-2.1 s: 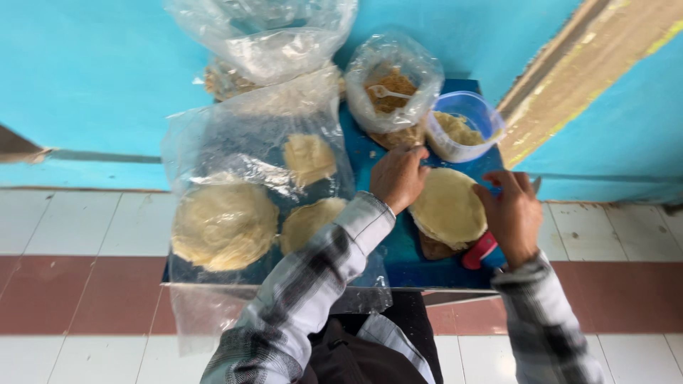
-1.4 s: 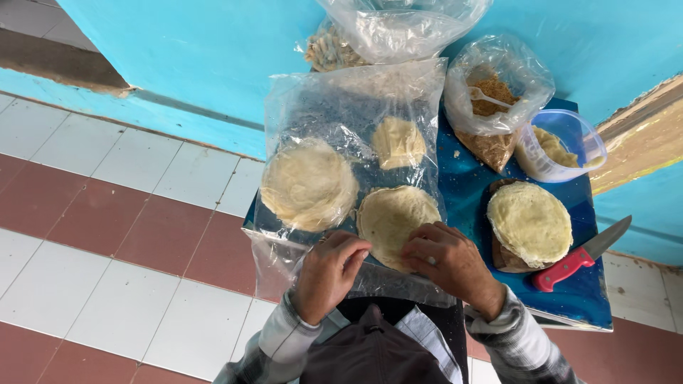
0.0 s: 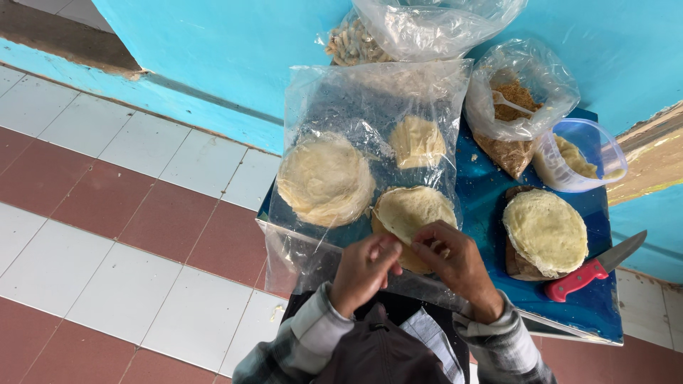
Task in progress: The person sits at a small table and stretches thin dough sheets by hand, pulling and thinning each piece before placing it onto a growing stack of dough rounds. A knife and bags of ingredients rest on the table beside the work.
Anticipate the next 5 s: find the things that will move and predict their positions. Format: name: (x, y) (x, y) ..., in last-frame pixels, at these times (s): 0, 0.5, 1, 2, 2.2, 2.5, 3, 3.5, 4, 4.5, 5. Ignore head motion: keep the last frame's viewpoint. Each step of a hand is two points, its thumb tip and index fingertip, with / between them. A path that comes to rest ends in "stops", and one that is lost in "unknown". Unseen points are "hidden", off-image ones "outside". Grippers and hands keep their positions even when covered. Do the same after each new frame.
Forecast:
left hand: (395, 245)/(398, 250) (390, 242)/(393, 239) (405, 228)/(392, 215) (392, 221)/(389, 217) (397, 223)/(397, 210) (395, 222)/(396, 223) (394, 222)/(397, 224) (394, 223)/(395, 225) (395, 225)/(396, 227) (392, 221)/(390, 225) (398, 221)/(393, 224)
right hand: (414, 247)/(416, 241) (390, 214)/(401, 212) (411, 216)/(408, 213) (419, 221)/(422, 211) (410, 217)/(414, 209) (406, 218)/(410, 209) (405, 219)/(409, 211) (407, 230)/(407, 225) (408, 225)/(409, 224) (409, 225)/(410, 224) (415, 226)/(414, 226)

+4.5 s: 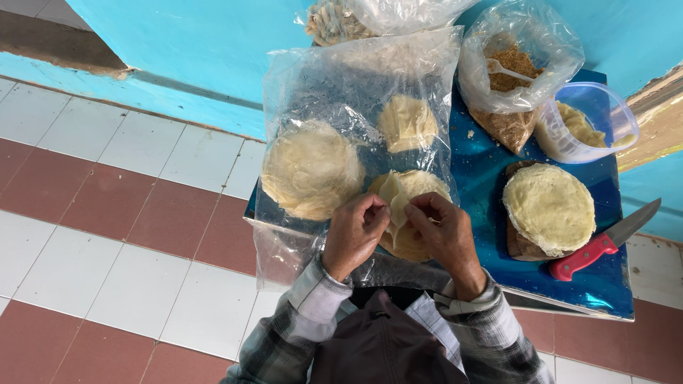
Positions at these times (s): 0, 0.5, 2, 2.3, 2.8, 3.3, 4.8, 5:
thin round dough sheet: (399, 205) (402, 207) (411, 217) (415, 217) (417, 213) (421, 213) (421, 201) (422, 201)
left hand: (389, 207)/(387, 211) (395, 207)/(390, 210) (385, 210)/(387, 195) (379, 213)/(381, 194) (402, 223)/(394, 205) (408, 221)/(403, 231) (418, 218)/(412, 216) (410, 198)/(405, 198)
right hand: (408, 209)/(409, 208) (414, 210)/(414, 210) (429, 199)/(441, 193) (450, 210)/(458, 201) (431, 192)/(442, 186) (410, 238)/(440, 207) (422, 254)/(421, 240) (425, 260)/(417, 240)

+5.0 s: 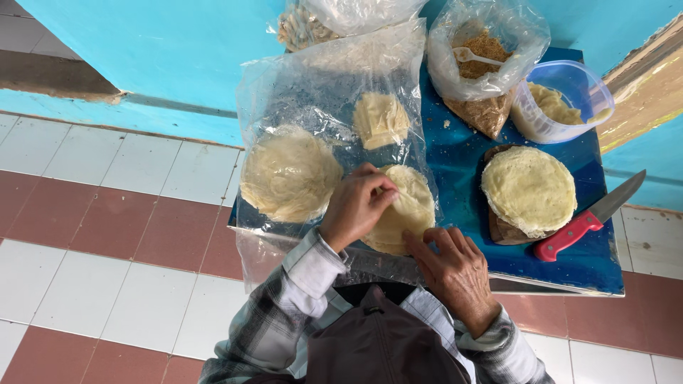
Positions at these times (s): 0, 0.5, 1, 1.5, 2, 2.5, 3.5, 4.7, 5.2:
thin round dough sheet: (408, 194) (397, 181) (368, 144) (462, 211) (557, 190) (521, 194) (517, 195) (527, 191) (527, 191)
thin round dough sheet: hidden (397, 221) (397, 221) (397, 221) (397, 221) (397, 221) (397, 221) (385, 192) (388, 192)
left hand: (396, 193)/(391, 193) (375, 157)/(373, 158) (349, 120)/(351, 122) (467, 162)/(467, 157) (535, 164)/(533, 161) (513, 163)/(510, 157) (505, 167)/(512, 153) (395, 249)/(389, 231) (396, 216)/(393, 210)
right hand: (416, 253)/(405, 234) (411, 251)/(403, 231) (407, 250)/(404, 233) (490, 201)/(476, 174) (591, 189)/(592, 182) (554, 178)/(557, 174) (545, 180)/(552, 167) (410, 238)/(411, 228) (401, 226)/(401, 214)

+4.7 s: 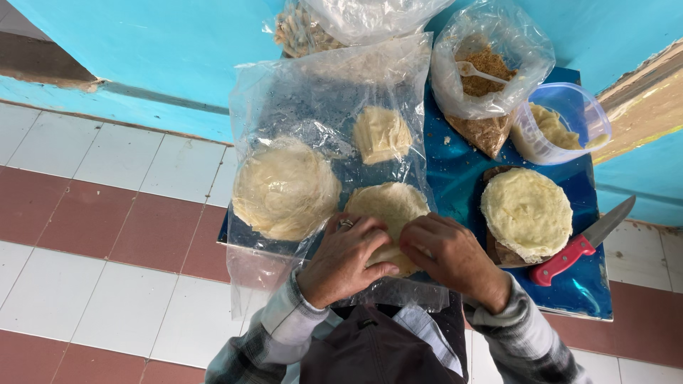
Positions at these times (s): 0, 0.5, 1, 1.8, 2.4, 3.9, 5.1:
thin round dough sheet: (388, 215) (390, 219) (388, 226) (397, 219) (409, 205) (559, 224) (507, 207)
left hand: (389, 264)/(384, 246) (393, 232)/(389, 226) (390, 246)/(388, 226) (379, 210)/(385, 187) (376, 225)/(378, 183) (554, 213)/(548, 201) (495, 176)/(502, 159)
right hand: (406, 253)/(406, 244) (396, 240)/(396, 228) (403, 221)/(404, 212) (422, 206)/(419, 202) (412, 186)/(420, 177) (574, 234)/(580, 223) (526, 192)/(543, 174)

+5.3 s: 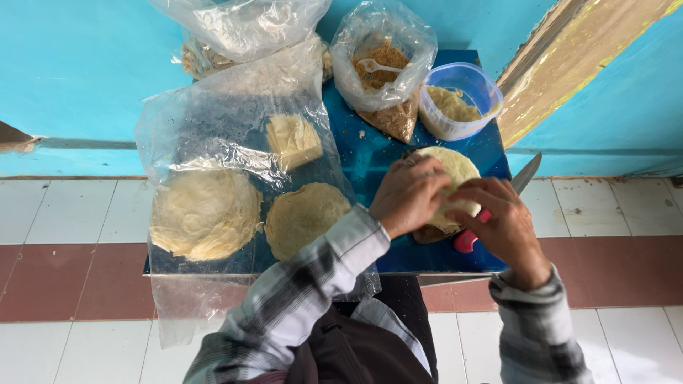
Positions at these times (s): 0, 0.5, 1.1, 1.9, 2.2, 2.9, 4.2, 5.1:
thin round dough sheet: (450, 181) (443, 182) (442, 184) (438, 191) stops
thin round dough sheet: (306, 218) (306, 218) (306, 218) (306, 218) (295, 228) (299, 229) (341, 194) (405, 156)
left hand: (441, 198)/(442, 187) (448, 195)/(445, 193) (441, 221)/(441, 220) (288, 257)/(291, 247) (307, 271)/(310, 258) (302, 245)/(304, 233) (318, 239)/(319, 230) (314, 233)/(314, 229)
right hand: (453, 211)/(456, 193) (454, 215)/(460, 192) (460, 234)/(458, 223) (334, 258)/(332, 248) (331, 260)/(332, 249) (330, 253)/(330, 245) (363, 178)/(361, 176) (421, 128)/(417, 119)

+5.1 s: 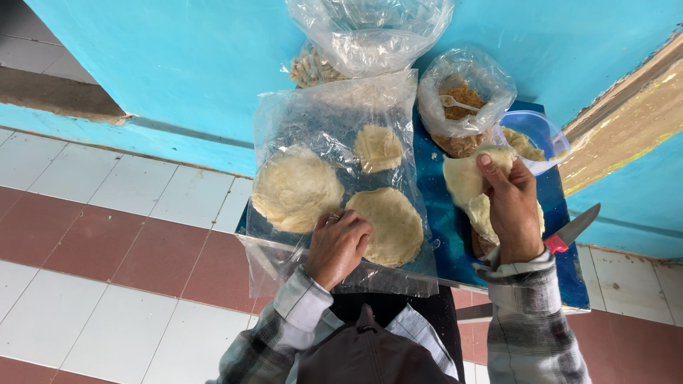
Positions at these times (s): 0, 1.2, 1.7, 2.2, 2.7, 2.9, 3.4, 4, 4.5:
thin round dough sheet: (473, 178) (443, 216) (403, 248) (412, 269) (405, 261) (396, 257) stops
left hand: (366, 237)/(367, 233) (406, 233)/(416, 238) (375, 246)/(389, 240) (408, 289)/(413, 290) (397, 261)/(406, 259) (389, 254)/(400, 265) (399, 277)/(404, 266) (401, 281)/(394, 284) (402, 282)/(398, 279)
right hand: (486, 160)/(483, 152) (444, 212)/(442, 199) (431, 282)/(428, 266) (439, 253)/(431, 249) (431, 234)/(438, 217) (415, 271)/(424, 256) (416, 276)/(425, 261) (411, 278)/(419, 265) (412, 282)/(420, 268)

